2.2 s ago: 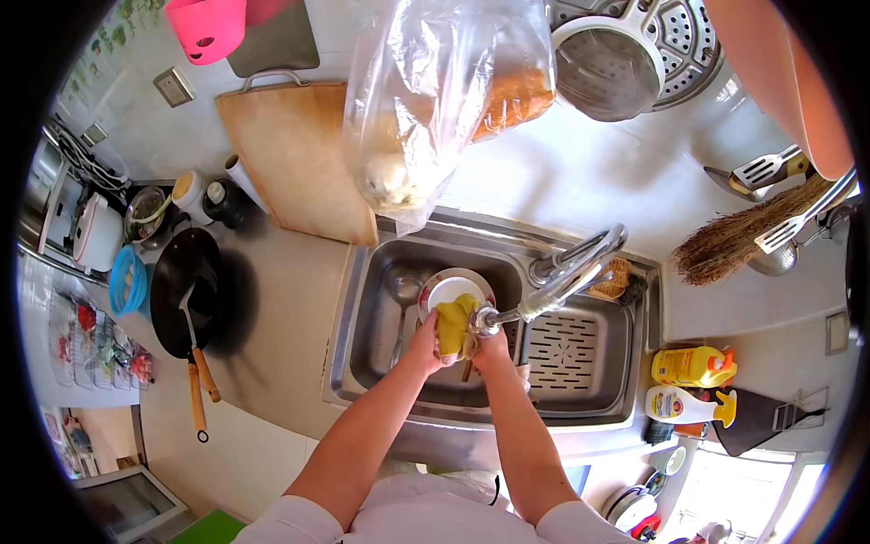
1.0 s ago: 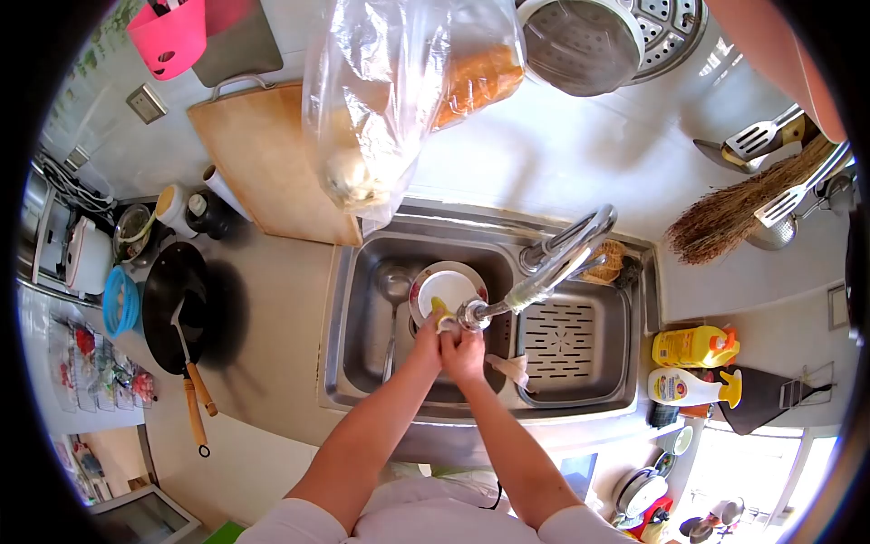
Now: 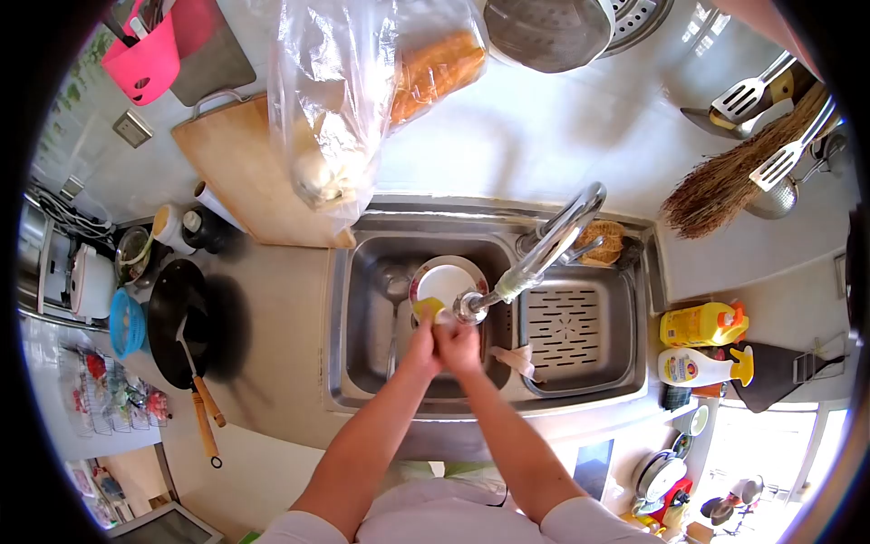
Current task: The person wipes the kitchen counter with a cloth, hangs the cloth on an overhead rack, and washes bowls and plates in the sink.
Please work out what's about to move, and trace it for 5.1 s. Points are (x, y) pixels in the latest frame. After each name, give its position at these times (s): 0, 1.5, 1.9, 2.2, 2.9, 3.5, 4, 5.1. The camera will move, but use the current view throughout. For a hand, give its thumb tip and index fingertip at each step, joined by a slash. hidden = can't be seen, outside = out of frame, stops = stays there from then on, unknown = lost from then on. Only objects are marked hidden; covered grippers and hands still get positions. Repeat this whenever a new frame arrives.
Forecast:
yellow cleaning cloth: (432, 313) (467, 328) (451, 321) (452, 341) (439, 327) (443, 318) (446, 349) (407, 350)
left hand: (426, 305)/(446, 304) (462, 300)/(467, 292) (454, 324)/(453, 308) (452, 338)/(457, 326) (417, 312)/(435, 308) (422, 309)/(437, 309) (436, 323)/(444, 334) (351, 322)/(362, 324)
right hand: (443, 318)/(449, 303) (522, 288)/(522, 279) (567, 253)/(586, 236) (485, 320)/(478, 307) (423, 327)/(422, 309) (434, 291)/(431, 299) (455, 303)/(454, 310) (459, 356)/(464, 345)

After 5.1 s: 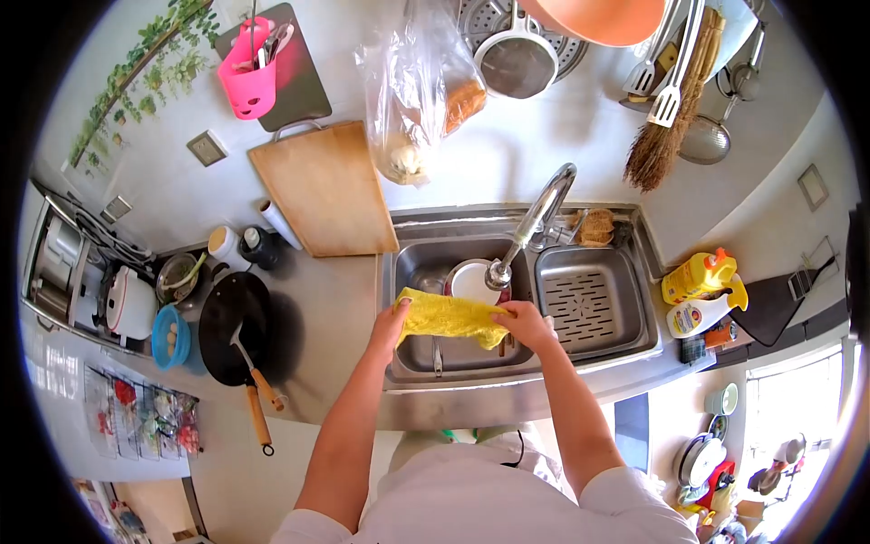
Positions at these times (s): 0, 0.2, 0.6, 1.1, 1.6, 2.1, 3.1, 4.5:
yellow cleaning cloth: (451, 317) (455, 318) (461, 305) (486, 353) (489, 342) (538, 322) outside hidden
left hand: (405, 296)/(412, 302) (401, 291)/(423, 291) (447, 291)/(468, 297) (485, 319)/(475, 332) (484, 352)/(481, 330) (521, 303)/(530, 282) (571, 336)/(572, 317) (484, 350)/(487, 344)
right hand: (493, 314)/(496, 310) (496, 317)/(500, 311) (463, 336)/(475, 321) (501, 321)/(501, 318) (520, 347)/(518, 313) (570, 320)/(580, 287) unknown

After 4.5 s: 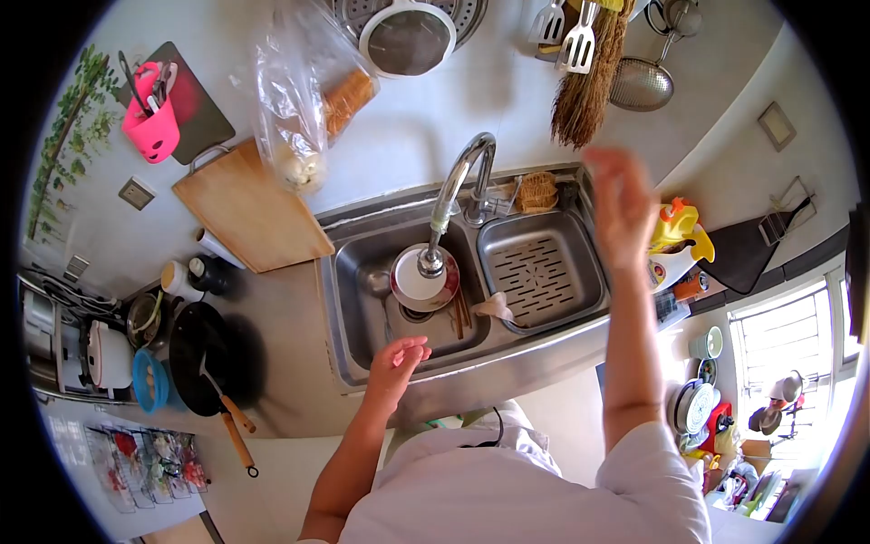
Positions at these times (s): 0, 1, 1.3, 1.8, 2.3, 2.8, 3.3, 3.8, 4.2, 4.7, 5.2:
small beige dishrag: (495, 307) (474, 330) (471, 329) (450, 333) (444, 337) (448, 333) (430, 318) (413, 304) (420, 290) (433, 306) hidden
small white bowl: (421, 276) (421, 276) (421, 276) (421, 276) (421, 276) (421, 276) (421, 276) (421, 276) (416, 271) (420, 284) (404, 288)
left hand: (421, 345)/(425, 338) (463, 316)/(466, 312) (476, 318)/(477, 311) (450, 322)/(454, 317) (440, 326)/(446, 320) (434, 321)/(442, 317) (418, 320)/(424, 309) (386, 300)/(412, 291) (384, 309)/(409, 315) (397, 309)/(412, 309) (412, 290)/(381, 292)
right hand: (602, 162)/(593, 153) (485, 322)/(483, 310) (527, 295)/(528, 279) (676, 192)/(673, 197) (673, 193)/(669, 195) (538, 273)/(529, 260) (416, 315)/(412, 295) (410, 310)/(412, 293) (419, 295)/(415, 278) (430, 307)/(429, 307) (409, 309)/(410, 310)

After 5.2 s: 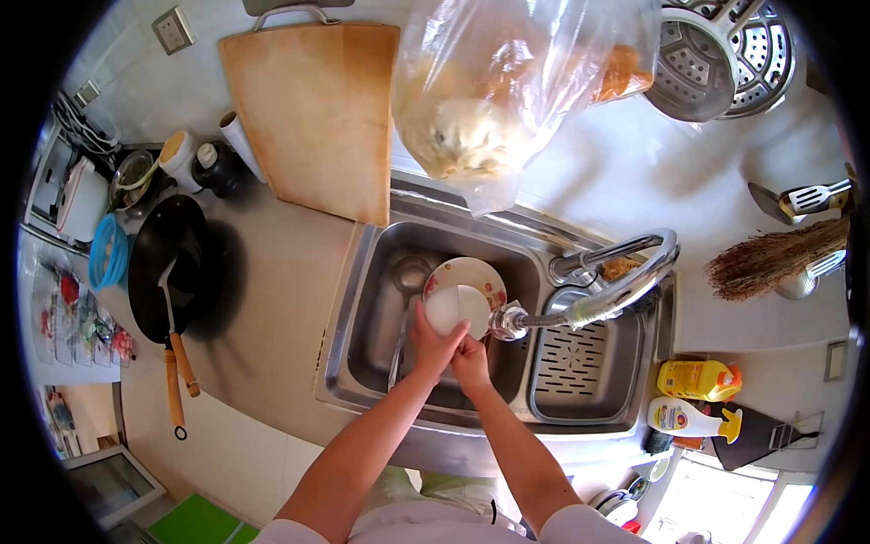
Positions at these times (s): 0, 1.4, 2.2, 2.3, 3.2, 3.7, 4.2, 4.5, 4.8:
small beige dishrag: hidden (477, 355) (446, 350) (433, 368) (453, 348) (440, 356) (450, 354) (463, 335) (448, 356)
small white bowl: (447, 311) (441, 338) (448, 332) (449, 334) (443, 340) (449, 326) (446, 336) (433, 340) (443, 329)
left hand: (458, 321)/(418, 301) (430, 351)/(423, 317) (431, 350)/(432, 312) (430, 350)/(431, 311) (425, 359)/(434, 321) (430, 349)/(432, 314) (424, 347)/(431, 312) (423, 351)/(417, 310) (428, 345)/(419, 304)
right hand: (443, 342)/(444, 343) (496, 343)/(491, 322) (443, 380)/(429, 344) (429, 391)/(420, 358) (458, 370)/(439, 353) (430, 368)/(423, 346) (452, 372)/(435, 353) (463, 361)/(448, 345) (445, 376)/(435, 356)

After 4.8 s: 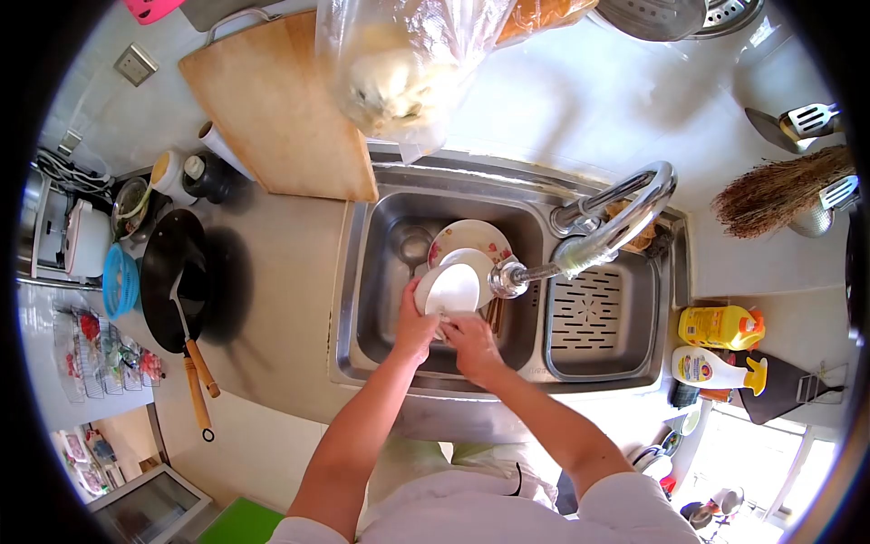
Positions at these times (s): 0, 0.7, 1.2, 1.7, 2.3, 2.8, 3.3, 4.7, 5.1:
small beige dishrag: (455, 322) (463, 319) (453, 331) (494, 308) (510, 300) (470, 277) (467, 293) (624, 340) (545, 312)
small white bowl: (449, 295) (455, 306) (461, 299) (469, 314) (473, 317) (466, 316) (472, 326) (600, 322) (600, 322)
small white bowl: (473, 267) (473, 267) (473, 267) (473, 267) (473, 267) (473, 267) (473, 267) (466, 272) (484, 288)
left hand: (434, 313)/(420, 273) (429, 324)/(440, 291) (436, 322)/(439, 289) (453, 299)/(445, 300) (452, 315)/(457, 306) (439, 316)/(444, 305) (458, 330)/(462, 317) (460, 303)/(462, 304) (470, 300)/(469, 292)
right hand: (454, 342)/(443, 323) (467, 341)/(447, 330) (444, 344)/(434, 327) (477, 316)/(475, 302) (503, 287)/(495, 284) (489, 267)/(472, 269) (466, 319)/(465, 295) (627, 335)/(628, 329) (544, 317)/(544, 305)

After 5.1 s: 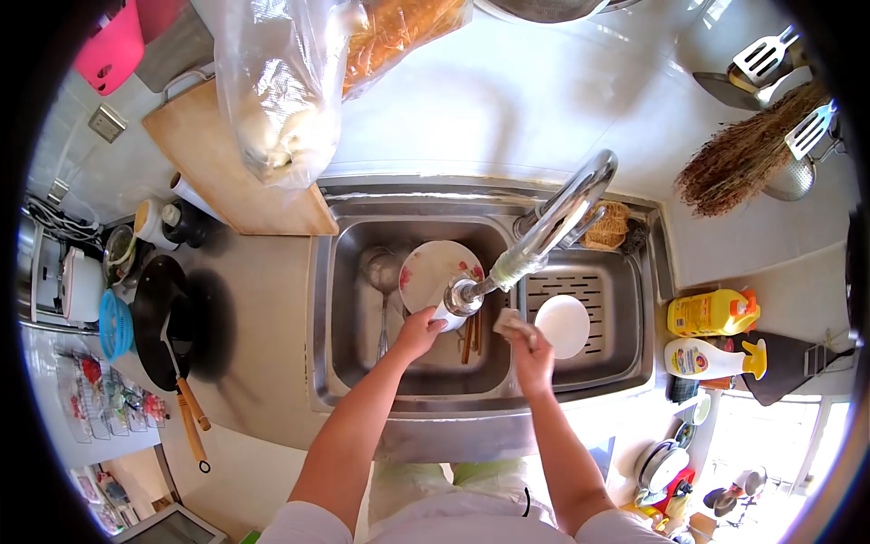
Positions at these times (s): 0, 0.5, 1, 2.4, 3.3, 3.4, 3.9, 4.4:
small beige dishrag: (514, 325) (444, 291) (406, 313) (410, 351) (446, 372) (455, 382) (561, 356) (558, 351)
small white bowl: (450, 307) (438, 329) (413, 332) (421, 328) (423, 360) (438, 362) (572, 323) (565, 324)
left hand: (441, 321)/(440, 313) (426, 340)/(434, 328) (408, 335)/(417, 331) (402, 364)/(396, 328) (400, 371)/(412, 341) (416, 372)/(422, 344) (437, 339)/(441, 340) (433, 317)/(434, 313)
right hand: (513, 329)/(513, 318) (452, 285)/(441, 285) (417, 333)/(417, 303) (413, 376)/(400, 352) (451, 381)/(436, 372) (463, 390)/(450, 383) (564, 361)/(562, 358) (563, 357)/(557, 349)

